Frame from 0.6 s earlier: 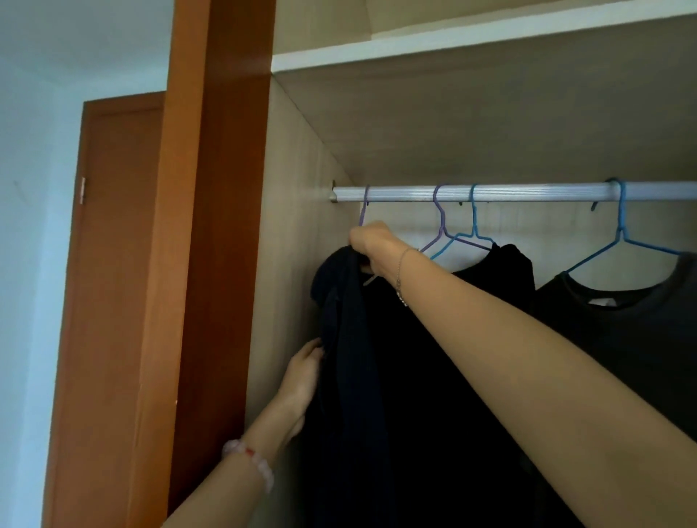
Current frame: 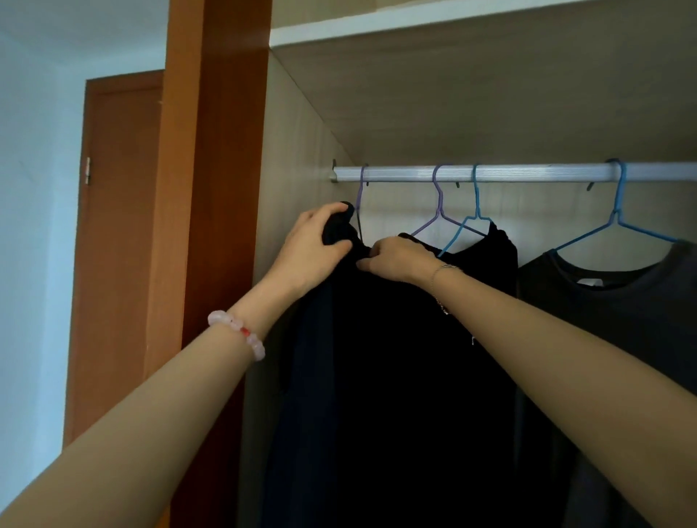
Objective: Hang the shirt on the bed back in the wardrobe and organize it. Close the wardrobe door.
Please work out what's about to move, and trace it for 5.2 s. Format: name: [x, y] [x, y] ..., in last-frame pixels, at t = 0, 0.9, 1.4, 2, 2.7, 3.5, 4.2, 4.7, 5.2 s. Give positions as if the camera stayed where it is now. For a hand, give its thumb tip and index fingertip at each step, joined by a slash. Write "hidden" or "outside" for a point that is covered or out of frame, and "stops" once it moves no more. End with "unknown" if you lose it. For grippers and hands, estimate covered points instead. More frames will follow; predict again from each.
navy garment on purple hanger: [310, 370] [359, 377] [381, 379] [425, 385] stops
black pants with white drawstring: [414, 370] [496, 400] [439, 394] [467, 395] [435, 395] [425, 406] [435, 415] [465, 410] [465, 410]
black T-shirt with white logo: hidden hidden [540, 408] [562, 411] [541, 401] [552, 417] stops
gray T-shirt with cat print: [615, 337] [615, 337] [615, 337] [615, 337] [615, 337] outside outside outside outside
left hand: [347, 236]/[346, 203] [324, 257]/[315, 250] [357, 252]/[352, 229] [503, 241]/[456, 220] [458, 256]/[463, 241] [449, 263]/[450, 236] [471, 285]/[471, 251] outside/[503, 518] outside
right hand: [354, 260]/[370, 264] [469, 256]/[481, 234] [443, 240]/[437, 251] [531, 250]/[524, 260] [627, 254]/[617, 263] outside/[680, 277] outside outside unknown

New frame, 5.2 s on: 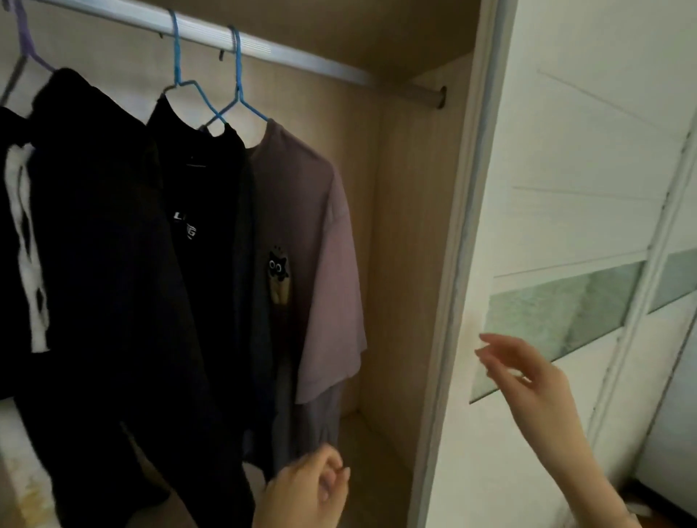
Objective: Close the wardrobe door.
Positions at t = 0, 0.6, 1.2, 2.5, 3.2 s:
white sliding wardrobe door: [555, 305] [547, 305] [501, 338] outside hidden
left hand: [353, 467]/[354, 451] [473, 362]/[449, 355] [427, 381]/[403, 356] unknown
right hand: [483, 357]/[476, 342] [474, 331]/[485, 296] [427, 364]/[435, 319] outside outside

